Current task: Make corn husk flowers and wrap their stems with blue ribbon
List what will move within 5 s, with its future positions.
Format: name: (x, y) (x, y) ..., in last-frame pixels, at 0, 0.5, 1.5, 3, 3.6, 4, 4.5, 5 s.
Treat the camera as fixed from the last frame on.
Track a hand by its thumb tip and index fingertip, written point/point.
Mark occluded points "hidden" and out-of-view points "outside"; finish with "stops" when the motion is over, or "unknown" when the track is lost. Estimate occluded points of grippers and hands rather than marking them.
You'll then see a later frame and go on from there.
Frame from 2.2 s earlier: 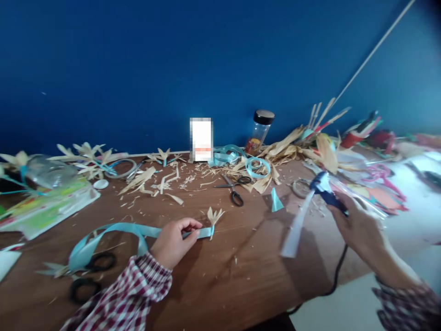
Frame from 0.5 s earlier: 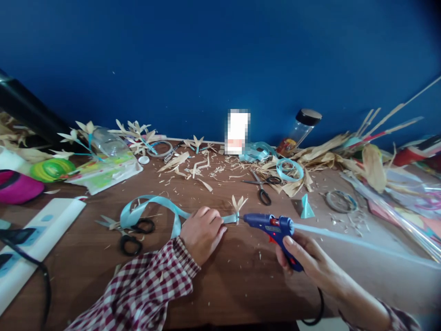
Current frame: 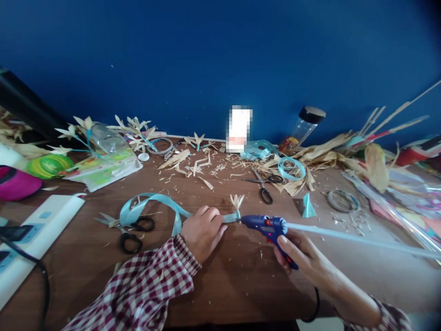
blue hot glue gun: (270, 227) (275, 226) (268, 224) (268, 220) (268, 218) (265, 218) (266, 218) (261, 214)
right hand: (277, 236)/(279, 255) (281, 236)/(285, 256) (274, 234)/(283, 256) (273, 229)/(279, 249) (274, 227)/(268, 234) (270, 226)/(266, 231) (270, 227)/(268, 238) (269, 223)/(269, 236)

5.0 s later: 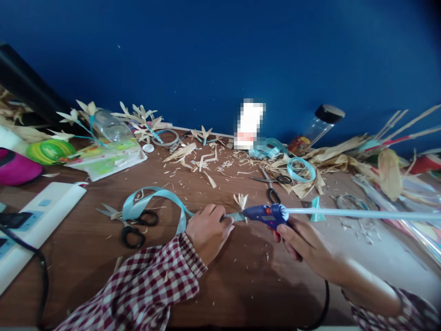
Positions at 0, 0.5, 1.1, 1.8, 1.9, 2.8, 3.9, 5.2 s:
blue hot glue gun: (271, 215) (270, 215) (271, 211) (267, 212) (271, 211) (271, 218) (275, 214) (286, 220)
right hand: (280, 226)/(279, 239) (280, 227)/(280, 239) (278, 223)/(282, 238) (278, 224)/(281, 237) (280, 226)/(282, 237) (280, 230)/(282, 242) (281, 227)/(284, 242) (292, 233)/(295, 249)

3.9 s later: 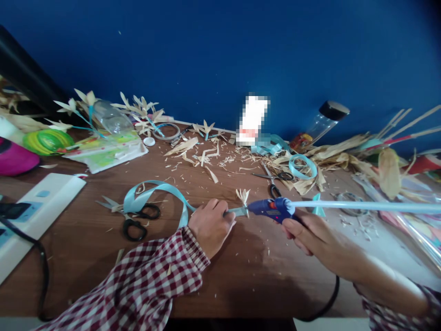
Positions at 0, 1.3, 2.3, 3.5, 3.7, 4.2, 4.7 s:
blue hot glue gun: (278, 210) (289, 215) (357, 213) (360, 217) stops
corn husk flower: (243, 198) (244, 197) (244, 198) (243, 198) (245, 197) (240, 198) (251, 205)
long light blue ribbon: (166, 187) (167, 187) (170, 187) (166, 188) (171, 189) (171, 189) (184, 196)
left hand: (234, 220)/(230, 219) (233, 219)/(230, 218) (233, 218)/(232, 216) (227, 208)/(229, 211) (233, 206)/(235, 208) (237, 214)/(235, 215) (247, 219)/(245, 218)
right hand: (285, 221)/(287, 236) (295, 228)/(297, 243) (364, 225)/(357, 220) (250, 206)/(250, 209) (252, 206)/(250, 209) (256, 203)/(250, 207) (258, 204)/(249, 199)

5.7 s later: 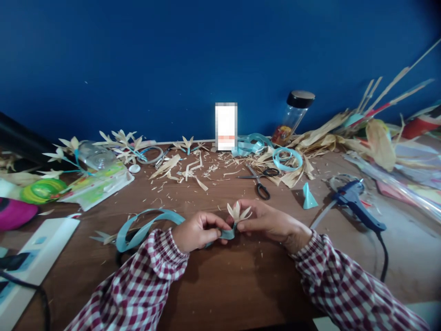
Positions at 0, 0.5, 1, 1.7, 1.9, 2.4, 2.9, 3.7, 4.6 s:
corn husk flower: (237, 214) (240, 214) (242, 215) (242, 220) (241, 219) (238, 224) (239, 220) (237, 222) (234, 214)
left hand: (225, 235)/(231, 231) (220, 233)/(225, 231) (227, 240)/(232, 239) (218, 239)/(234, 236) (218, 239)/(236, 235) (229, 251)/(235, 244) (234, 242)/(233, 245) (240, 247)/(235, 246) (237, 237)/(232, 240)
right hand: (239, 228)/(235, 220) (240, 226)/(234, 218) (241, 228)/(241, 219) (242, 237)/(239, 223) (241, 236)/(239, 223) (238, 240)/(235, 223) (238, 236)/(237, 219) (234, 237)/(235, 219) (235, 227)/(236, 232)

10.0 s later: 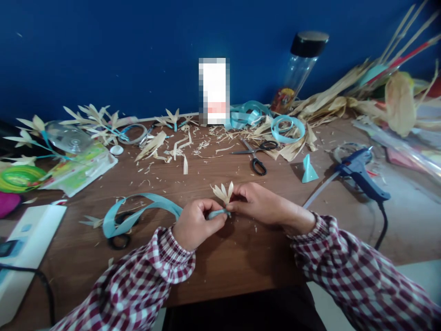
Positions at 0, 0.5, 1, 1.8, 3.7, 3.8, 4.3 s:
left hand: (228, 217)/(224, 221) (226, 212)/(221, 219) (223, 208)/(219, 215) (222, 206)/(220, 211) (218, 229)/(219, 217) (219, 230)/(220, 217) (218, 225)/(219, 210)

